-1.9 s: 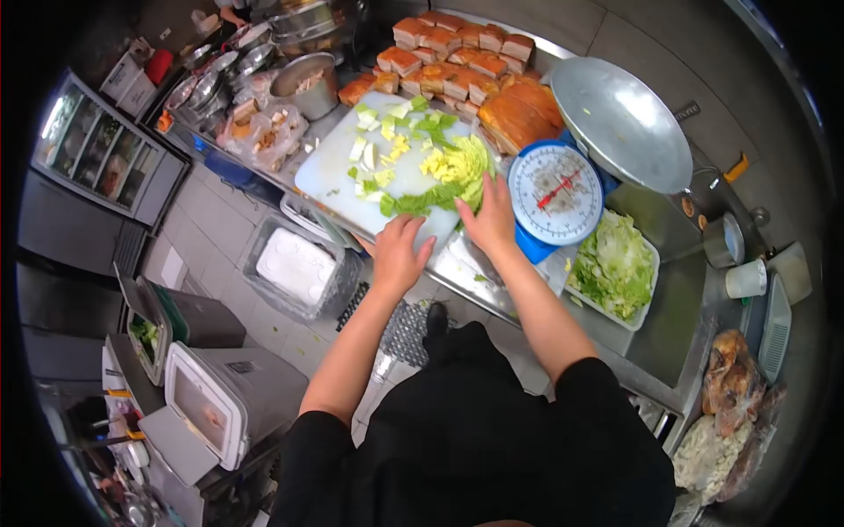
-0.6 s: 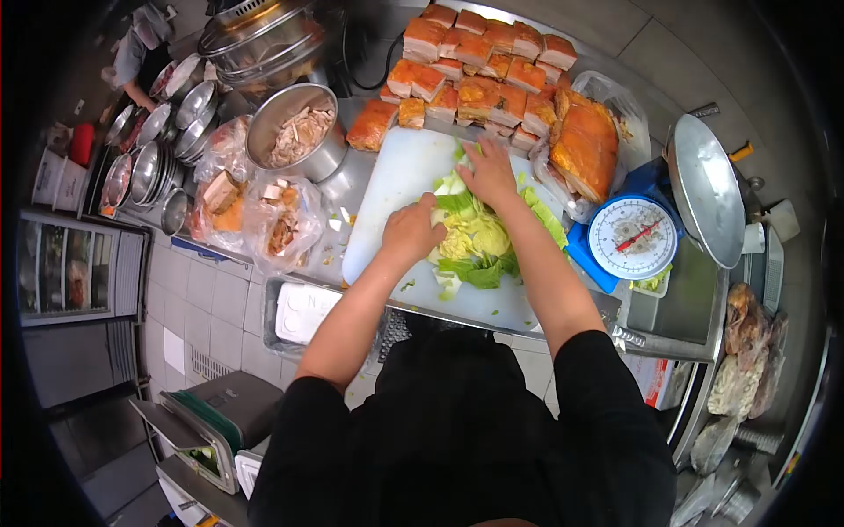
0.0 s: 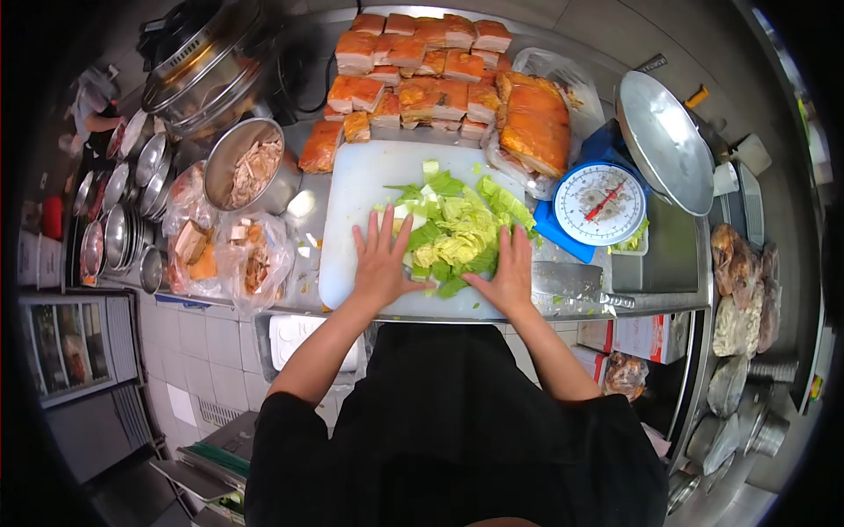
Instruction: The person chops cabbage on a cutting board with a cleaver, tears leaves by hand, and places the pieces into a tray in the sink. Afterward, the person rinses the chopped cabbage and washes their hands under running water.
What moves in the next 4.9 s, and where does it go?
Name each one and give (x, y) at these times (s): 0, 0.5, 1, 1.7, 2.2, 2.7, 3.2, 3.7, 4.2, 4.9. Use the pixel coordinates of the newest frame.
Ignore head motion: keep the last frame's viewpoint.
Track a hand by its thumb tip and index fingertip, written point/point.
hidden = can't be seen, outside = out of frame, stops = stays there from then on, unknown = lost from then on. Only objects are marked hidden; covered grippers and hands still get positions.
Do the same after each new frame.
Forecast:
pile of chopped cabbage: (456, 231) (447, 218) (416, 198) (647, 218) (611, 205) (629, 203) hidden hidden hidden hidden
steel cleaver: (574, 281) (574, 281) (574, 281) hidden hidden hidden (588, 281) (575, 291) (491, 193) (530, 314)
left hand: (428, 283)/(412, 215) (457, 212)/(449, 182) (416, 181)/(424, 171) (674, 208)/(667, 209) (617, 188)/(604, 175) (653, 209)/(647, 196) (494, 285)/(486, 283) (453, 248)/(427, 221) (393, 272)/(377, 258) (393, 255)/(393, 235)
right hand: (471, 269)/(506, 224) (458, 204)/(468, 180) (440, 182)/(444, 160) (671, 214)/(667, 207) (634, 195)/(637, 185) (638, 205)/(645, 187) (637, 296)/(633, 284) (614, 317)/(618, 302) (529, 243)/(524, 227) (534, 352)/(535, 351)

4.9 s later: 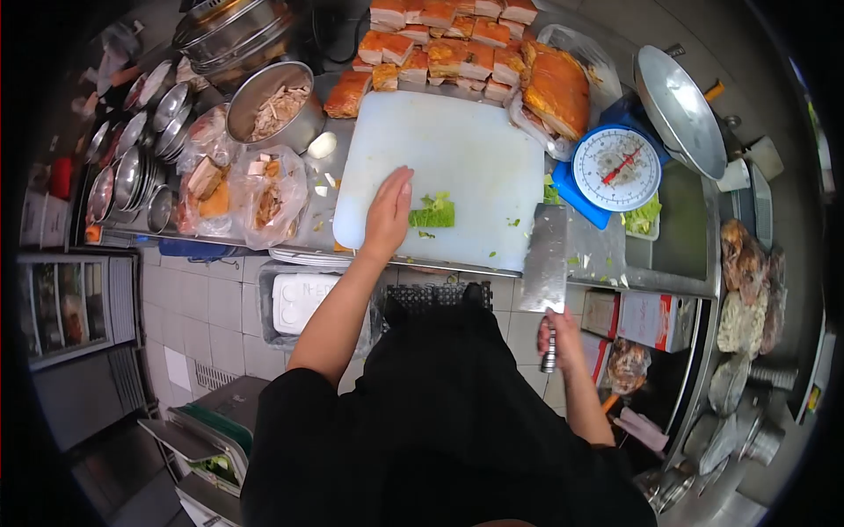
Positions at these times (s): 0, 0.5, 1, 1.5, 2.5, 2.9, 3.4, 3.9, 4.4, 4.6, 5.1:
steel cleaver: (546, 267) (416, 249) (465, 145) (429, 184) (441, 180) stops
white cabbage core piece: (322, 145) (322, 145) (322, 145) (323, 146) (314, 189) (311, 209) (377, 302) (415, 372) (398, 450) (390, 461) (218, 493)
small green cabbage scraps: (433, 212) (377, 255) (326, 297) hidden hidden (310, 220) (358, 305) (399, 395) (402, 450) (401, 461) hidden
bunch of green cabbage trimmings: (551, 192) (551, 192) (551, 192) (551, 192) (593, 253) (607, 275) (618, 246) (540, 309) (416, 386) (382, 423) hidden
left hand: (414, 188)/(416, 171) (391, 170)/(382, 156) (313, 268)/(319, 289) (304, 169)/(300, 165) (338, 163)/(319, 142) (349, 217)/(329, 201) (399, 307)/(391, 295) (412, 378)/(412, 365) (384, 455)/(391, 453) (376, 471)/(382, 467) (217, 513)/(221, 498)
right hand: (549, 307)/(549, 307) (431, 286)/(433, 286) (489, 188)/(491, 174) (462, 243)/(452, 216) (555, 217)/(554, 213) (627, 273)/(628, 262) (618, 249)/(633, 233) (652, 227)/(642, 228) (385, 390)/(394, 398) (353, 433)/(363, 436) (202, 501)/(205, 489)

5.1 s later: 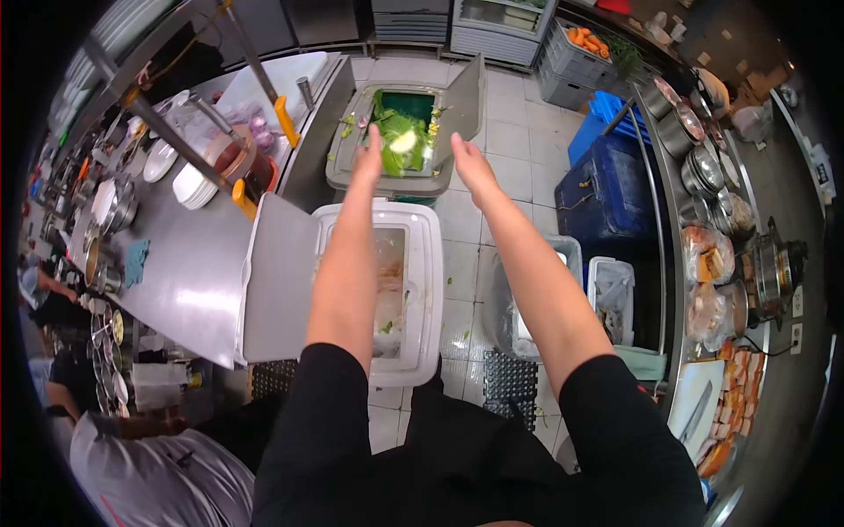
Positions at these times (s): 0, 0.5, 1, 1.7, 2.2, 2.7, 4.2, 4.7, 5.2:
left hand: (370, 124)/(380, 139) (475, 319)/(484, 297) (592, 438)/(598, 433) (623, 458)/(623, 456) outside outside outside outside outside
right hand: (459, 130)/(457, 140) (561, 462)/(561, 463) (575, 514)/(571, 512) outside outside outside outside outside outside

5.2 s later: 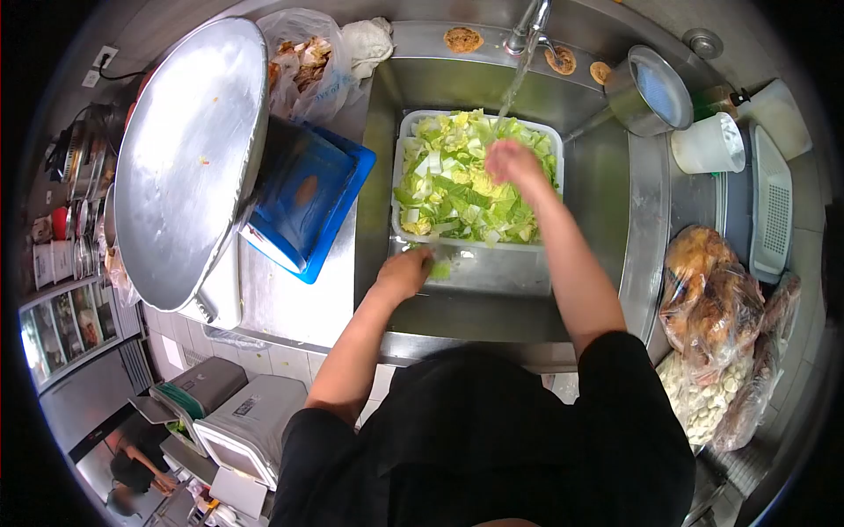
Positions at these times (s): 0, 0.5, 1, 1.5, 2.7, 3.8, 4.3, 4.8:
dark green cabbage leaf: (438, 269) (418, 273) stops
left hand: (427, 265)/(425, 253) (479, 159)/(481, 166) (532, 121)/(536, 136) (513, 160)/(509, 178) (524, 118)/(527, 135) (563, 143)/(559, 170) (551, 143)/(550, 155) (501, 125)/(500, 132)
right hand: (490, 149)/(485, 148) (490, 96)/(487, 108) (508, 76)/(500, 87) (504, 102)/(499, 114) (508, 67)/(502, 79) (557, 95)/(550, 105) (542, 93)/(533, 102) (508, 102)/(501, 111)

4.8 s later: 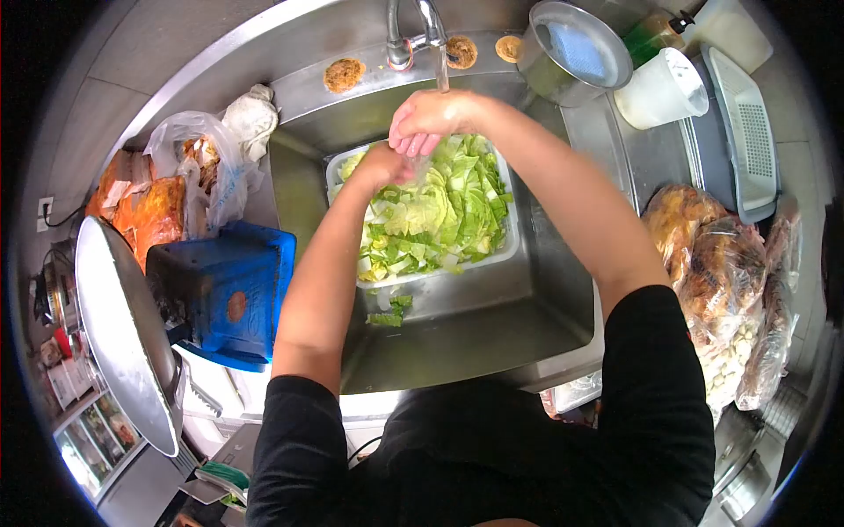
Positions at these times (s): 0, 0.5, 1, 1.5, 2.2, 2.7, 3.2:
chrome faucet: (417, 24) (407, 24) (374, 35) stops
left hand: (412, 153)/(416, 158) (412, 42)/(447, 32) (362, 147)/(375, 168) (395, 207)/(390, 217) (369, 184)/(372, 192) (386, 174)/(389, 187) (383, 194)/(382, 200)
right hand: (397, 138)/(395, 149) (402, 135)/(401, 143) (374, 124)/(374, 132) (356, 179)/(359, 191) (339, 154)/(335, 160) (358, 142)/(356, 152) (345, 156)/(340, 163)

